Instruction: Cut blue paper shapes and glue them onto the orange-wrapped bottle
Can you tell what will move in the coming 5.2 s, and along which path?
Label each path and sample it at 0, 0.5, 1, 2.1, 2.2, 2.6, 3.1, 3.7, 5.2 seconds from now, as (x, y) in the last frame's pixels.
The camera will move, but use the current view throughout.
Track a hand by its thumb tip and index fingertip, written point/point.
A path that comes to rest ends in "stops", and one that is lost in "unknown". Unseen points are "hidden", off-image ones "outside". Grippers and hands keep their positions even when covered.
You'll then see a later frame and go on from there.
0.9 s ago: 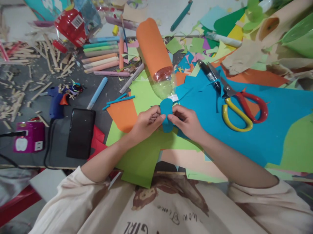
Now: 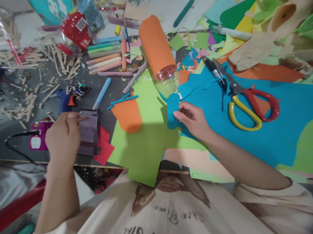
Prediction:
blue rounded paper strip: (173, 111) (176, 109) (174, 106) (170, 108) (173, 109) (174, 107) (178, 106) (177, 106) (173, 107)
second blue paper strip: (163, 99) hidden hidden (166, 87) (166, 87) (166, 87) (166, 87) (164, 97) (173, 112)
left hand: (73, 115)/(80, 118) (171, 109)/(164, 113) (172, 108)/(165, 107) (170, 109)/(163, 97) (172, 110)/(166, 98) (170, 108)/(167, 96) (169, 103)/(162, 101) (165, 101)/(154, 115) (175, 110)/(170, 109)
right hand: (172, 112)/(180, 117) (173, 109)/(182, 115) (179, 104)/(181, 113) (178, 107)/(176, 97) (173, 109)/(176, 99) (172, 108)/(180, 96) (178, 106)/(184, 93) (178, 107)/(185, 94) (175, 110)/(175, 110)

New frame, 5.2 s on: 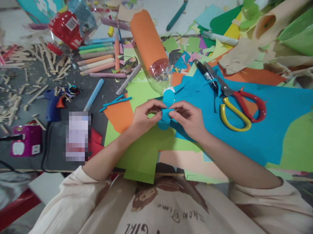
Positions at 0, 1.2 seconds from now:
right hand: (169, 112)/(169, 112) (160, 117)/(172, 123)

